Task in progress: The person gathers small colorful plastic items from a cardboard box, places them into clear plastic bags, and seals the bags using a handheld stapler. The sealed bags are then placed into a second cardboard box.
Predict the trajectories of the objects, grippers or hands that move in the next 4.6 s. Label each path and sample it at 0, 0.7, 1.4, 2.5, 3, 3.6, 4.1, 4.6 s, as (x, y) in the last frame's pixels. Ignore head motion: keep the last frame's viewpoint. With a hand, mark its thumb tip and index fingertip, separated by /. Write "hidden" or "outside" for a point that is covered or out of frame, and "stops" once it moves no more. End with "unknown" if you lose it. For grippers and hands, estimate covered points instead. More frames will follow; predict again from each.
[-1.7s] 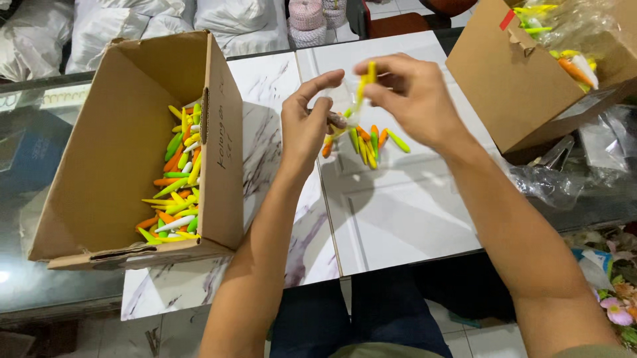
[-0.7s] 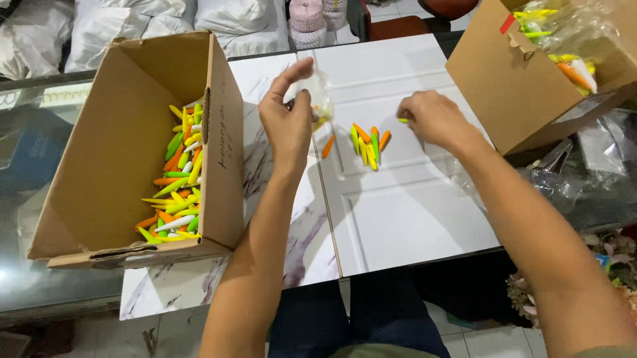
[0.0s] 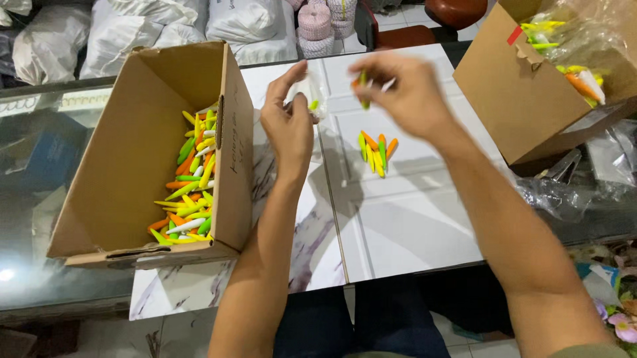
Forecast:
clear bag of colorful plastic pieces: (311, 101) (326, 117) (328, 117) (342, 134) (332, 120) (343, 127) (349, 128) (325, 117)
green plastic piece: (382, 154) (382, 154) (388, 158) (345, 109) hidden hidden hidden hidden
orange and yellow plastic pieces: (391, 148) (391, 148) (391, 148) (391, 148) (379, 142) (389, 79) (351, 107) hidden
orange plastic piece: (369, 140) (369, 140) (369, 140) (369, 140) (369, 140) (369, 140) (369, 140) (364, 153)
left hand: (296, 100)/(303, 62) (315, 98)/(313, 64) (316, 103)/(318, 67) (339, 119)/(359, 84) (322, 104)/(332, 73) (334, 108)/(346, 75) (343, 99)/(353, 73) (309, 100)/(323, 70)
right hand: (354, 91)/(349, 72) (399, 122)/(377, 116) (402, 148)/(397, 148) (367, 118)/(370, 136) (388, 145)/(371, 137) (376, 89)/(377, 86) (357, 111)/(341, 99) (376, 150)/(359, 152)

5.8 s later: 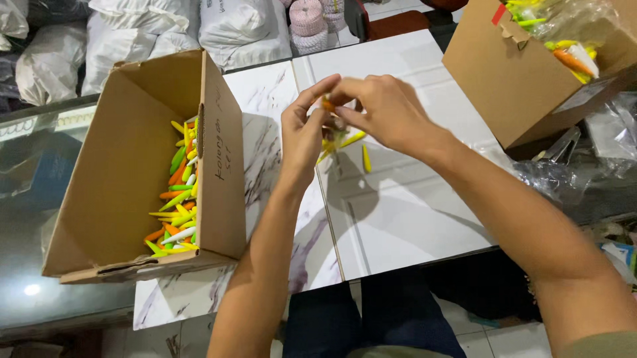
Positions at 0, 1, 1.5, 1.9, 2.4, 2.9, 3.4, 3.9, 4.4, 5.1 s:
clear bag of colorful plastic pieces: (333, 134) (327, 126) (364, 137) (384, 141) (372, 162) (377, 166) (372, 160) (389, 165) (362, 142) (370, 143)
bunch of empty clear plastic bags: (483, 159) (483, 159) (483, 159) (483, 159) (483, 159) (483, 159) (483, 159) (483, 159) (498, 171) outside
yellow plastic piece: (366, 159) (371, 166) (379, 106) hidden hidden hidden hidden hidden hidden hidden
left hand: (327, 113)/(336, 82) (318, 108)/(327, 76) (361, 108)/(384, 73) (380, 103)/(388, 63) (396, 149)/(397, 145) (402, 157)/(400, 159) (402, 147)/(387, 162) (408, 157)/(392, 170) (368, 108)/(381, 118) (381, 116)/(373, 130)
right hand: (338, 110)/(337, 107) (382, 160)/(378, 165) (385, 111)/(385, 116) (404, 118)/(406, 71) (374, 111)/(381, 113) (397, 93)/(396, 70) (395, 123)/(377, 113) (385, 141)/(378, 133) (477, 192)/(469, 158) (579, 155)/(634, 110)

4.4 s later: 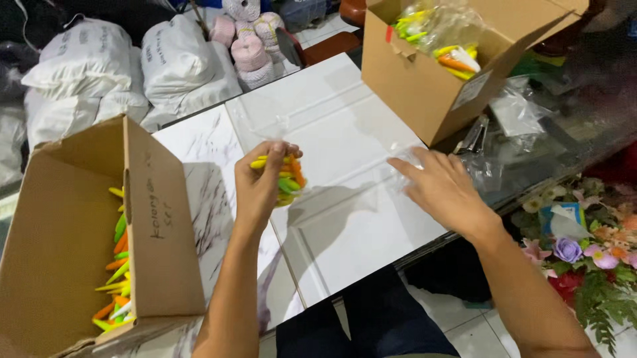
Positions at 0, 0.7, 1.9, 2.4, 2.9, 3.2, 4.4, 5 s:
clear bag of colorful plastic pieces: (284, 174) (290, 174) (299, 189) (346, 179) (307, 163) (297, 173) (298, 185) (297, 182)
bunch of empty clear plastic bags: (416, 171) (522, 124) (481, 125) stops
left hand: (281, 143)/(296, 148) (293, 148)/(291, 161) (304, 165)/(309, 160) (313, 175)/(308, 127) (291, 140)/(304, 139) (269, 143)/(272, 134) (284, 156)/(285, 143) (274, 159)/(273, 139)
right hand: (408, 193)/(393, 164) (484, 140)/(513, 95) (298, 176)/(290, 125) (297, 170)/(302, 167) (304, 107)/(297, 93) (288, 133)/(290, 135) (292, 148)/(289, 142) (294, 151)/(296, 149)

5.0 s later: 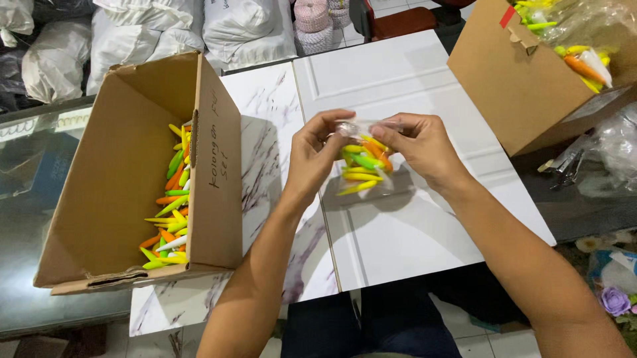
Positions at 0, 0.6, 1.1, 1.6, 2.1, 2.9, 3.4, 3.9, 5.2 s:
clear bag of colorful plastic pieces: (364, 164) (365, 164) (364, 163) (364, 158) (356, 152) (358, 159) (357, 162) (363, 170) (375, 163)
metal handheld stapler: (567, 164) (567, 164) (567, 164) (567, 164) (567, 164) (565, 171) (433, 120) (426, 128) (452, 118)
left hand: (348, 134)/(352, 113) (364, 137)/(367, 125) (343, 131)/(356, 122) (347, 137)/(364, 132) (344, 123)/(345, 123) (355, 131)/(355, 135) (365, 139)/(365, 138) (375, 147)/(379, 143) (374, 142)/(372, 138)
right hand: (370, 130)/(370, 128) (365, 132)/(368, 128) (368, 130)/(369, 124) (370, 131)/(369, 131) (380, 130)/(379, 124) (563, 182)/(590, 173) (463, 89)/(440, 92) (450, 100)/(431, 107) (465, 83)/(463, 91)

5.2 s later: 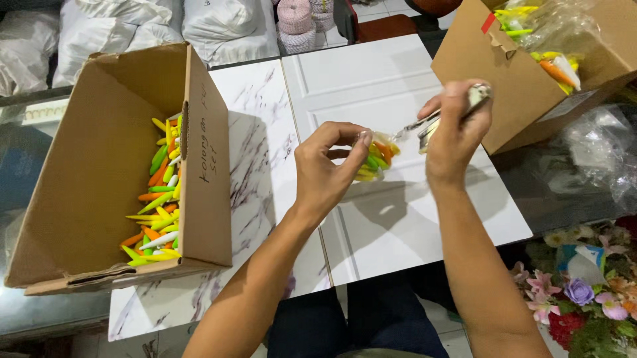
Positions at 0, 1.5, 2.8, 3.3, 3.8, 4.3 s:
clear bag of colorful plastic pieces: (375, 156) (371, 164) (257, 165) stops
clear bag of mostly yellow and green plastic pieces: (518, 27) (518, 27) hidden (365, 192) (349, 169) (347, 162)
metal handheld stapler: (445, 115) (397, 115) hidden (439, 77) (450, 54) (403, 116)
left hand: (370, 138)/(367, 134) (372, 144)/(375, 137) (368, 139)/(365, 105) (390, 176)/(397, 143) (377, 150)/(364, 128) (350, 126)/(352, 116)
right hand: (455, 84)/(452, 92) (432, 79)/(405, 103) unknown

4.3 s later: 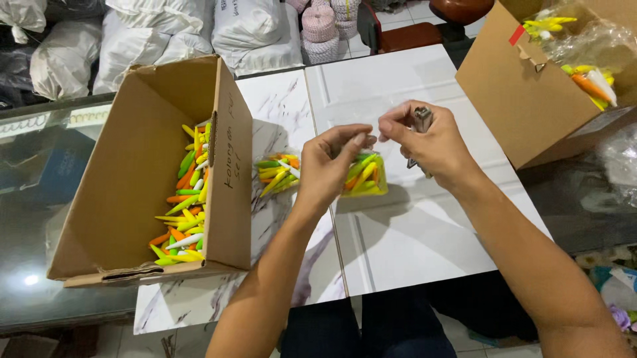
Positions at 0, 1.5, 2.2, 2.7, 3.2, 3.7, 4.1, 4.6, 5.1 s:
clear bag of mostly yellow and green plastic pieces: (364, 171) (378, 176) (370, 165) (363, 166) (375, 167) (367, 163) (368, 158) (358, 155) (370, 159)
metal handheld stapler: (421, 129) (427, 139) (425, 144) (435, 140) (433, 141) (434, 145) (428, 138) (442, 137) (399, 124)
left hand: (368, 136)/(371, 126) (363, 140)/(371, 127) (362, 141)/(367, 115) (358, 130)/(363, 121) (358, 137)/(367, 126) (350, 138)/(365, 134) (357, 136)/(361, 116) (351, 127)/(352, 132) (369, 144)/(372, 139)
right hand: (379, 122)/(383, 119) (382, 133)/(389, 131) (383, 140)/(389, 143) (389, 130)/(393, 124) (388, 137)/(393, 126) (398, 134)/(390, 130) (385, 133)/(389, 132) (470, 79)/(442, 111) (436, 63)/(414, 100)

